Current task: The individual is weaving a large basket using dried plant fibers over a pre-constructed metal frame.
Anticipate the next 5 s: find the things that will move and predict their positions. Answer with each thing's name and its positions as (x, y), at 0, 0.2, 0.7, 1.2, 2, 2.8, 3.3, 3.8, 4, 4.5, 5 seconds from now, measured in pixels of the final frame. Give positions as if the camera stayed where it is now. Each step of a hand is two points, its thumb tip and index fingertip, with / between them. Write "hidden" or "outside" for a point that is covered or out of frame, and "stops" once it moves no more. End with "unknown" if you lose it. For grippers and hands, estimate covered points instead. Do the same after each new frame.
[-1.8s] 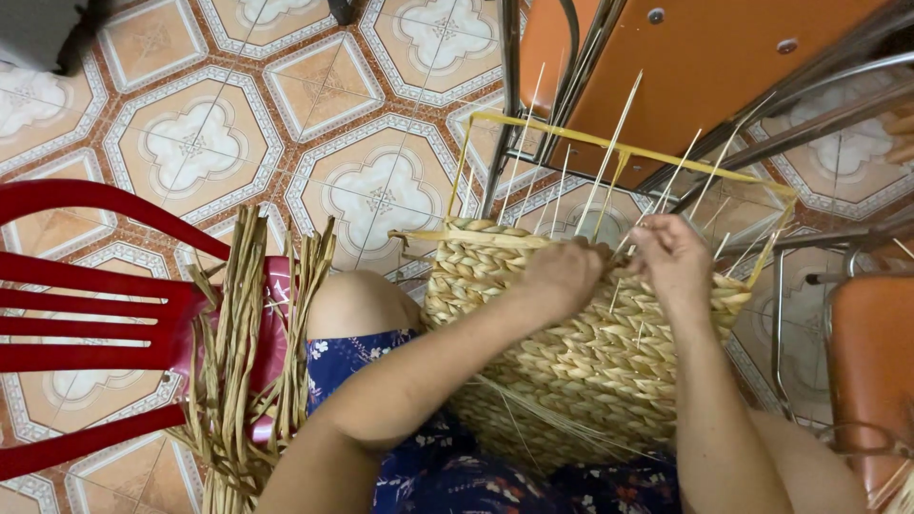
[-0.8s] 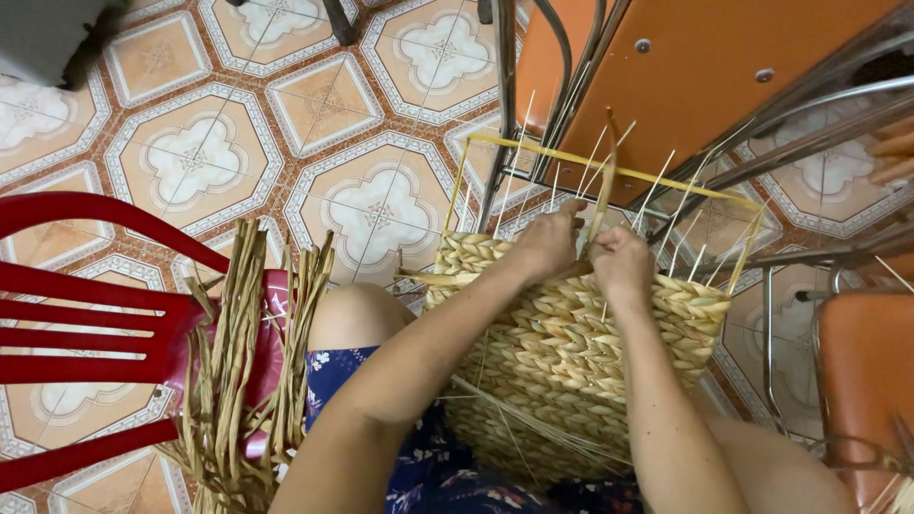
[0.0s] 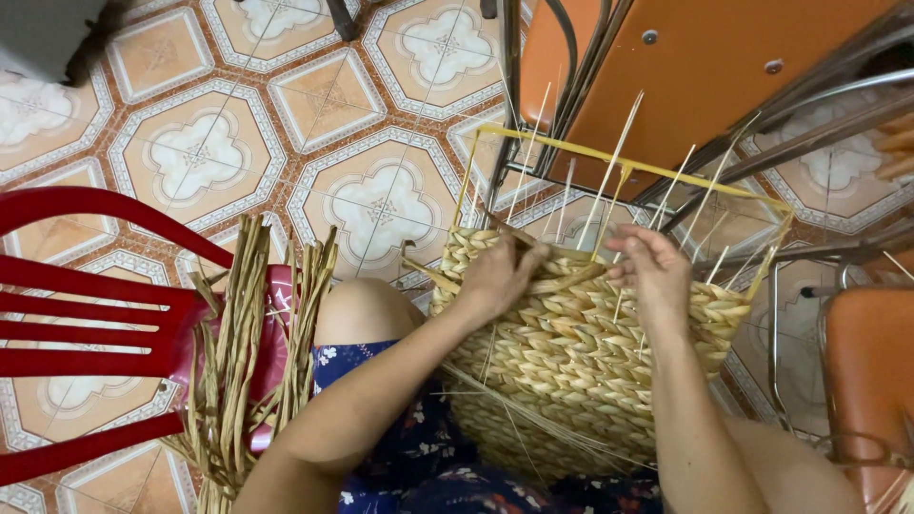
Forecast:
left hand: (536, 240)/(529, 246) (546, 286)/(530, 261) (567, 267)/(561, 257) (584, 243)/(571, 237) (521, 255)/(511, 242) (568, 251)/(562, 241) (516, 241)/(512, 228) (528, 273)/(551, 244) (528, 266)/(524, 240) (554, 248)/(544, 248) (525, 230)/(510, 220)
right hand: (631, 240)/(618, 229) (607, 259)/(599, 243) (589, 276)/(580, 251) (595, 253)/(589, 249) (592, 243)/(593, 244) (590, 249)/(588, 243) (567, 251)/(567, 245) (595, 236)/(589, 238) (551, 265)/(553, 246) (569, 241)/(570, 234) (556, 251)/(551, 239)

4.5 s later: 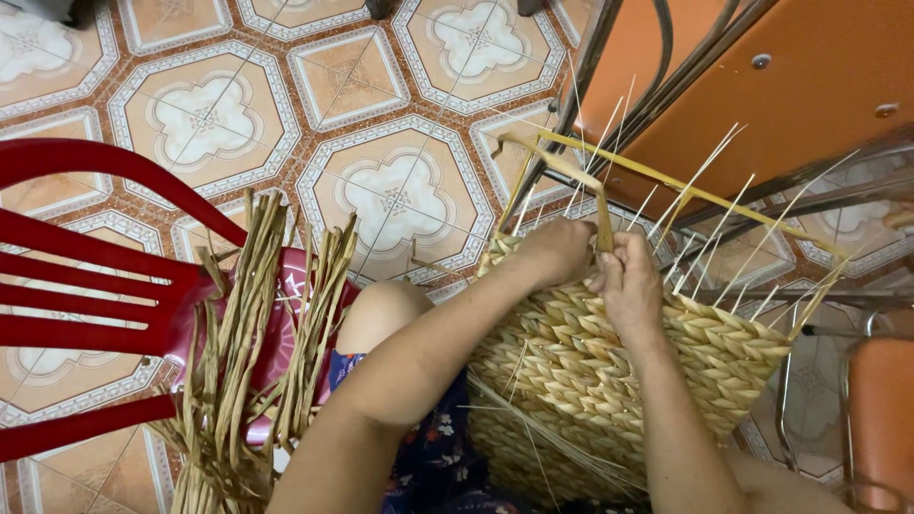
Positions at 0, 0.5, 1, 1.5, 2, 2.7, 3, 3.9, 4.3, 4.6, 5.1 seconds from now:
woven basket on yellow metal frame: (614, 340) (618, 340) (620, 340) (617, 340) (613, 345) (609, 339) (612, 339) (602, 350) (624, 378) (637, 398) (657, 389)
long dried fiber strand: hidden hidden hidden hidden hidden hidden hidden hidden (258, 363) (194, 387) (14, 499)
left hand: (589, 258)/(578, 256) (568, 237)/(551, 224) (554, 268)/(577, 240) (553, 248)/(549, 241) (570, 249)/(567, 239) (539, 239)/(520, 230) (508, 224)/(500, 214) (320, 267)/(312, 269) (251, 268)/(258, 265) (59, 230)/(90, 205) (114, 337)/(90, 211)
right hand: (608, 253)/(608, 245) (591, 261)/(588, 248) (618, 243)/(618, 234) (571, 260)/(571, 249) (597, 251)/(596, 236) (571, 241)/(576, 239) (584, 242)/(588, 241) (608, 248)/(609, 250) (618, 257)/(619, 256) (630, 272)/(635, 267) (641, 260)/(645, 258)

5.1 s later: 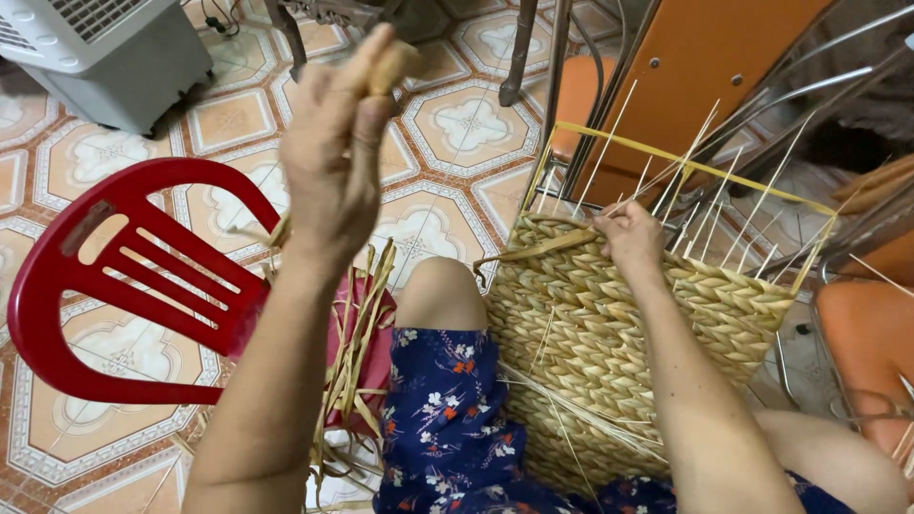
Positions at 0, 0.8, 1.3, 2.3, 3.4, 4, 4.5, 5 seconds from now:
woven basket on yellow metal frame: (631, 317) (619, 252) (608, 241) (592, 248) stops
long dried fiber strand: (307, 193) (443, 208) (444, 206) (428, 217) (424, 224) (426, 237) (428, 239) (430, 197)
left hand: (374, 101)/(380, 53) (573, 220)/(573, 210) (568, 227)/(572, 218) (554, 242)/(549, 224) (560, 172)/(571, 185) (535, 224)/(525, 206) (524, 227)/(528, 209) (528, 218)/(524, 209)
right hand: (600, 220)/(602, 220) (591, 234)/(595, 232) (577, 236)/(582, 236) (585, 219)/(588, 223) (564, 219)/(559, 212) (556, 219)/(558, 218) (556, 217)/(555, 218) (544, 235)/(541, 225)

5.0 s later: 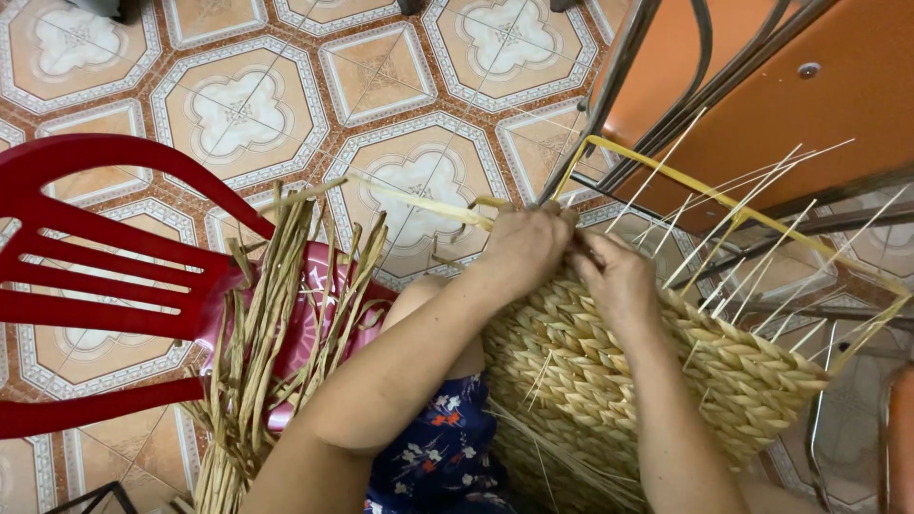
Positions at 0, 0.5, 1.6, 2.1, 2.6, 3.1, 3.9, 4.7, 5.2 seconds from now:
woven basket on yellow metal frame: (640, 354) (642, 359) (662, 340) (655, 330) (674, 390) stops
long dried fiber strand: (426, 204) (563, 104) (426, 234) (437, 195) (437, 213) stops
bundle of thin pale sticks: (557, 451) (557, 451) (557, 451) (587, 436) (640, 346) (808, 273) (776, 197) (749, 170) (754, 291)
single thin pale stick: hidden hidden hidden hidden hidden hidden (778, 246) (786, 255) outside
left hand: (559, 244)/(557, 229) (564, 246)/(554, 235) (544, 234)/(519, 220) (553, 213)/(542, 194) (609, 216)/(610, 214) (646, 304)/(656, 301) (633, 287)/(636, 284) (632, 273)/(632, 279) (633, 324)/(645, 327)
right hand: (579, 263)/(577, 244) (596, 243)/(598, 239) (599, 227)/(601, 223) (534, 419)/(549, 397) (663, 378)/(661, 368) (787, 369)/(786, 361) (829, 258)/(852, 238) (847, 243)/(840, 251) outside

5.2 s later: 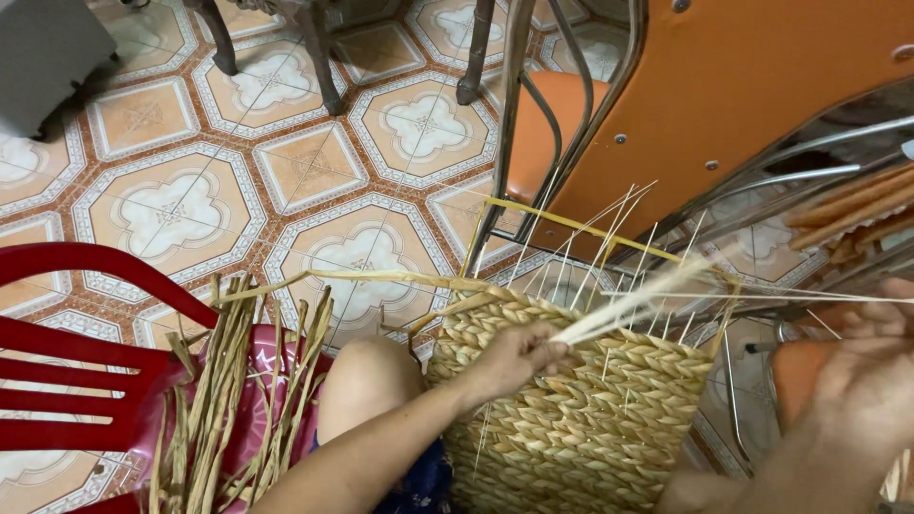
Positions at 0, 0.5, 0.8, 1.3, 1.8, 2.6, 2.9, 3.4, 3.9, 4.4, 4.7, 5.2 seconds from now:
woven basket on yellow metal frame: (571, 385) (571, 385) (571, 385) (571, 385) (571, 385) (572, 367) (573, 365) (574, 368) (571, 366) (574, 370) stops
long dried fiber strand: (371, 274) (371, 274) (371, 274) (371, 274) (371, 274) (371, 274) (371, 274) (373, 268) (366, 276) (365, 274) (368, 303) (366, 315)
bundle of thin pale sticks: (636, 300) (548, 447) stops
single thin pale stick: (800, 297) (806, 297) (688, 273) (622, 280) (629, 272) (574, 204) (604, 194) (536, 228) (529, 235) (529, 235) (539, 231) (539, 228)
left hand: (558, 344)/(568, 346) (585, 338)/(594, 323) (596, 351)/(607, 352) (589, 340)/(602, 348) (562, 322)/(559, 322) (518, 338)/(499, 317) (525, 352)/(512, 332) (492, 300)/(494, 272) (480, 286)/(473, 277) (476, 285)/(469, 277) (489, 280)/(486, 255) (488, 274)/(477, 269)
right hand: outside (846, 281)/(830, 279) (724, 262)/(712, 247) (610, 316)/(603, 313) (606, 311)/(596, 314) (550, 240)/(544, 238) (570, 229)/(564, 228) (523, 263)/(521, 263) (497, 286)/(499, 274) (503, 278)/(502, 280) (511, 279)/(510, 272) (516, 275)/(513, 269)

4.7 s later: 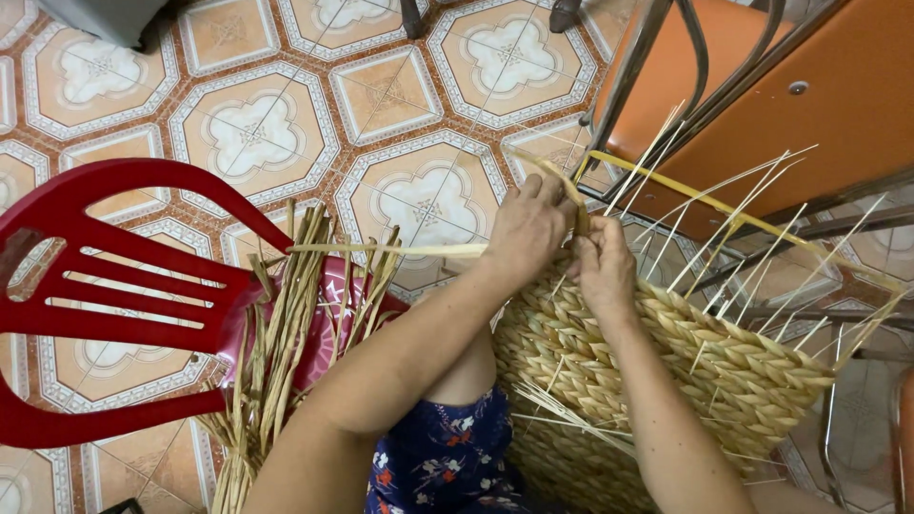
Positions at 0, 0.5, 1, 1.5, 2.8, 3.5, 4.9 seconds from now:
woven basket on yellow metal frame: (654, 357) (653, 356) (655, 359) (658, 354) (653, 367) (651, 369) (665, 372)
long dried fiber strand: (428, 250) (425, 261) (411, 279) (413, 278) (543, 154) (607, 151) (494, 198)
left hand: (558, 238)/(559, 210) (557, 231)/(545, 224) (576, 270)/(572, 262) (530, 221)/(525, 204) (544, 250)/(526, 247) (520, 205)/(524, 219) (544, 259)/(532, 265)
right hand: (582, 239)/(582, 231) (589, 235)/(585, 228) (581, 234)/(575, 229) (574, 228)/(578, 231) (571, 226)/(585, 214) (557, 247)/(551, 232) (524, 218)/(525, 218)

